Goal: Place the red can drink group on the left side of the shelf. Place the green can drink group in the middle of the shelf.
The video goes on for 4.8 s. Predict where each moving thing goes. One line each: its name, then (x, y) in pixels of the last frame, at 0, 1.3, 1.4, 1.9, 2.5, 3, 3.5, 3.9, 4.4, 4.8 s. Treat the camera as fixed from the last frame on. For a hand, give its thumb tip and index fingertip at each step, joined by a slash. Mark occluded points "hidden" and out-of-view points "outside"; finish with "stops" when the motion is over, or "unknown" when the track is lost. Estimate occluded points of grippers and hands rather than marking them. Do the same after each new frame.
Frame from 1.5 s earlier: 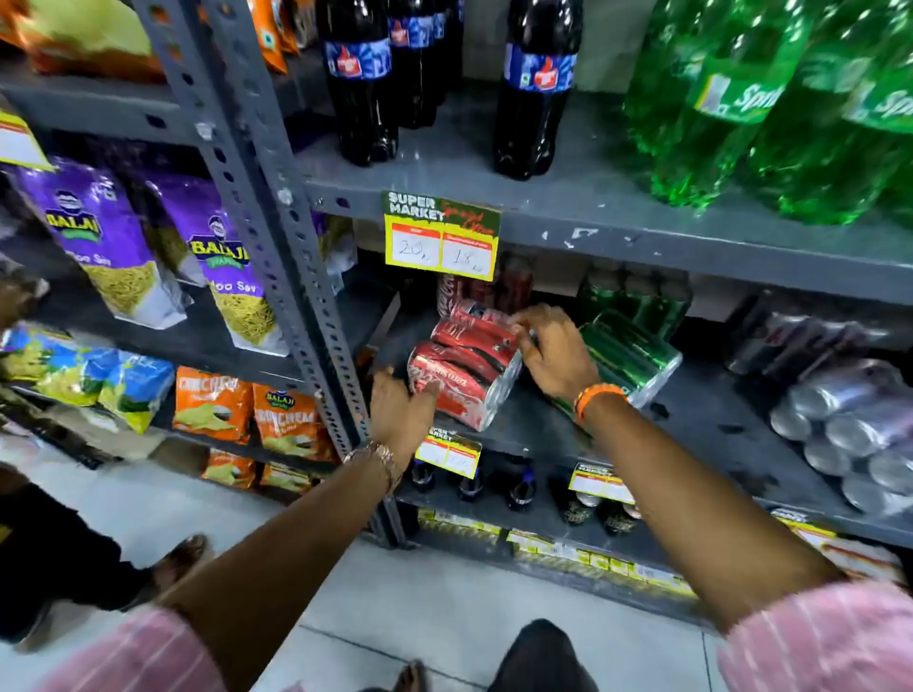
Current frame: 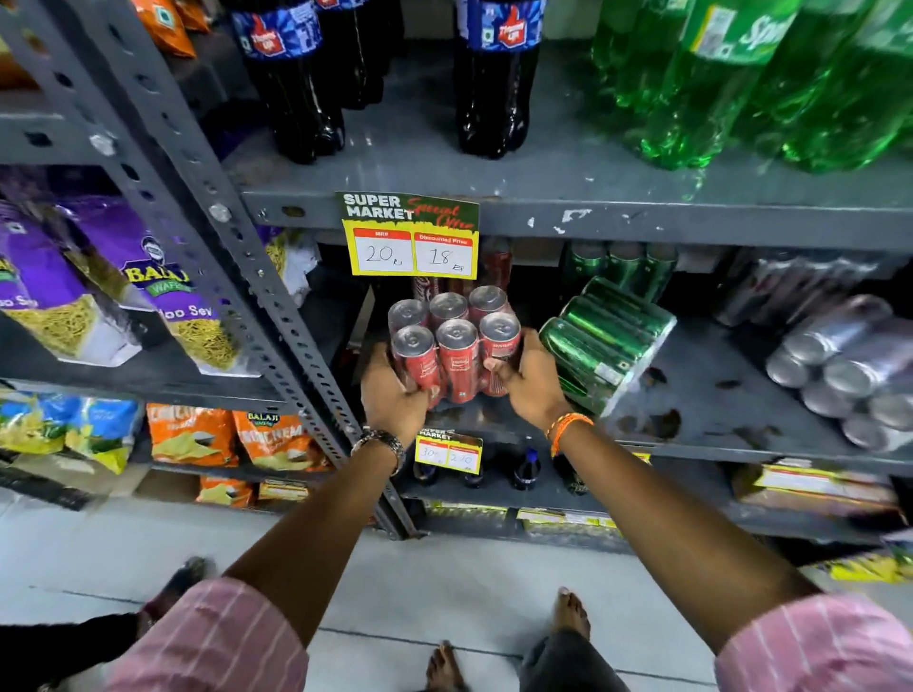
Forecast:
six-pack of red Coca-Cola cans: (455, 347) (455, 353) (453, 352) (449, 354) (452, 352) (448, 353) (433, 353) stops
six-pack of green Sprite cans: (605, 345) (605, 345) (605, 345) (605, 345) (605, 345) (605, 345) (605, 345) (611, 343) (633, 343) (655, 331)
left hand: (437, 387)/(409, 356) (405, 328)/(419, 326) (409, 298)/(415, 295) (469, 279)/(473, 291) (393, 322)/(403, 352) (392, 331)/(398, 341) (500, 345)/(500, 308) (595, 355)/(570, 362) (610, 350)/(591, 348) (619, 362)/(589, 335)
right hand: (491, 365)/(505, 339) (503, 315)/(500, 308) (498, 317)/(498, 306) (460, 388)/(475, 348) (513, 329)/(503, 315) (517, 328)/(492, 310) (641, 297)/(643, 286) (629, 298)/(640, 311) (635, 309)/(646, 298) (680, 340)/(686, 331)

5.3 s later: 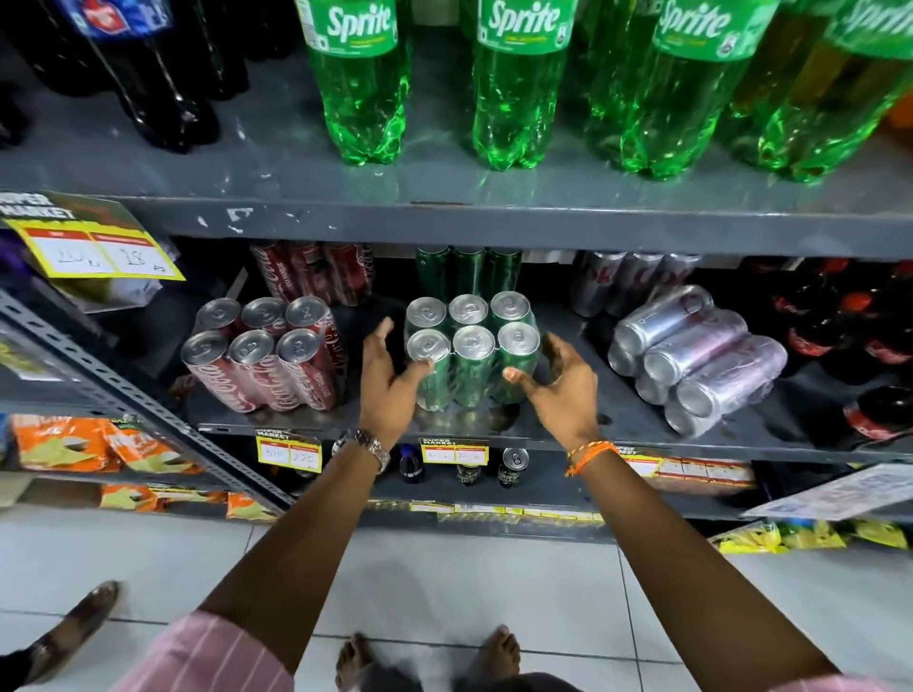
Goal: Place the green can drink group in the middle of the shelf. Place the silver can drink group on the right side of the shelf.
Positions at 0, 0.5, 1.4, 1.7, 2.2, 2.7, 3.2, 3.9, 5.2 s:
six-pack of green Sprite cans: (471, 350) (472, 351) (472, 356) (467, 354) (470, 347) (460, 348) (456, 351) (446, 348) (446, 348)
six-pack of silver Diet Coke cans: (695, 358) (695, 358) (695, 358) (695, 358) (695, 358) (695, 358) (695, 358) (683, 360) (640, 344)
left hand: (432, 360)/(393, 325) (425, 315)/(427, 308) (492, 287)/(490, 283) (478, 281)/(481, 286) (423, 299)/(429, 298) (400, 337)/(410, 332) (398, 348)/(391, 327) (664, 327)/(640, 298) (638, 375)/(618, 343)
right hand: (504, 371)/(541, 342) (523, 342)/(526, 322) (453, 382)/(482, 354) (469, 381)/(493, 350) (495, 361)/(524, 331) (500, 373)/(520, 309) (510, 366)/(510, 303) (758, 362)/(761, 393) (713, 373)/(731, 349)

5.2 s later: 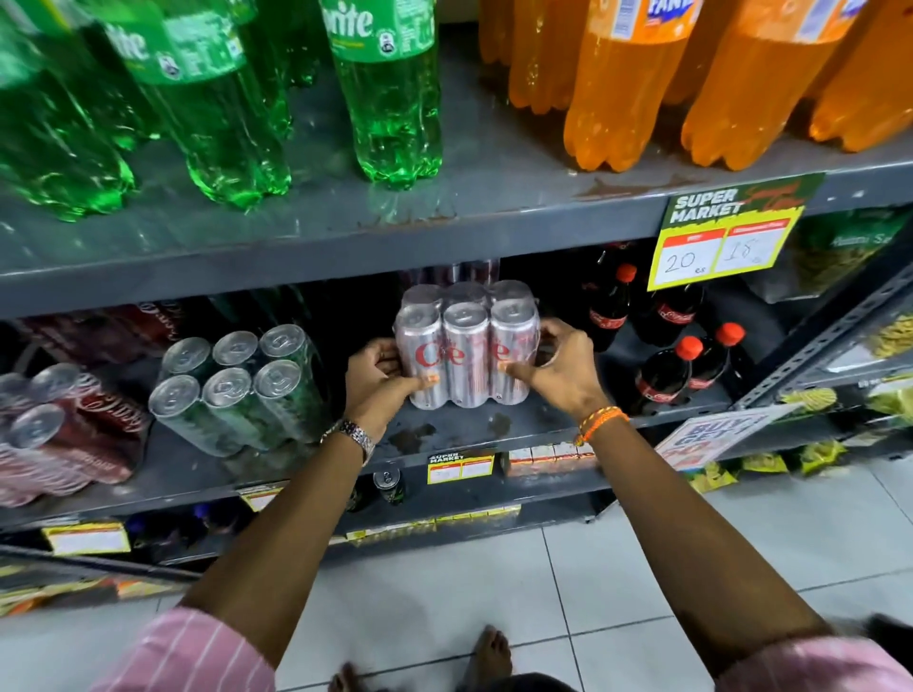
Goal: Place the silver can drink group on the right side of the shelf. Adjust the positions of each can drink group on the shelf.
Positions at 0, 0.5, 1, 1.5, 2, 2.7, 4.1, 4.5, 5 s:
six-pack of silver Diet Coke cans: (466, 342) (468, 359) (469, 362) (467, 365) (472, 364) (470, 356) (472, 368) stops
left hand: (435, 383)/(410, 353) (435, 381)/(399, 334) (414, 305)/(429, 317) (416, 293)/(425, 301) (460, 267)/(464, 275) (385, 330)/(414, 336) (453, 431)/(425, 384) (426, 426)/(393, 386) (215, 466)/(169, 426)
right hand: (501, 368)/(520, 340) (498, 392)/(537, 339) (517, 353)/(520, 336) (516, 331)/(514, 322) (474, 393)/(497, 362) (534, 323)/(525, 300) (521, 397)/(522, 375) (503, 389)/(560, 342) (272, 450)/(300, 398)

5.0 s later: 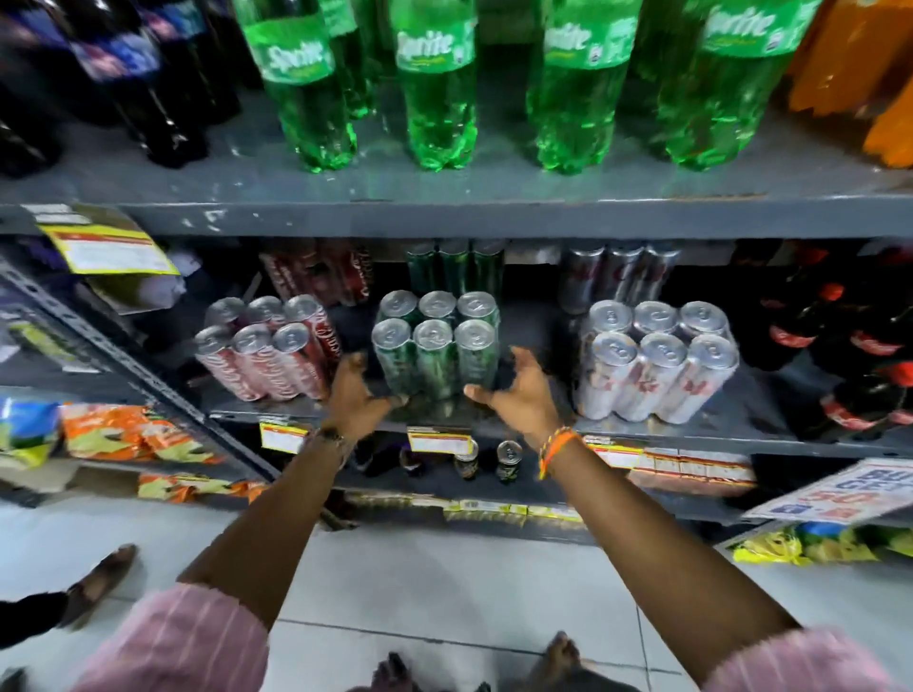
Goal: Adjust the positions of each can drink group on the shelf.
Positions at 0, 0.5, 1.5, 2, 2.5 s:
left hand: (407, 399)/(374, 359) (404, 379)/(386, 353) (402, 385)/(385, 364) (237, 406)/(193, 375) (223, 384)/(212, 355)
right hand: (464, 393)/(491, 354) (461, 375)/(481, 358) (462, 384)/(482, 365) (343, 380)/(365, 353) (290, 380)/(308, 352)

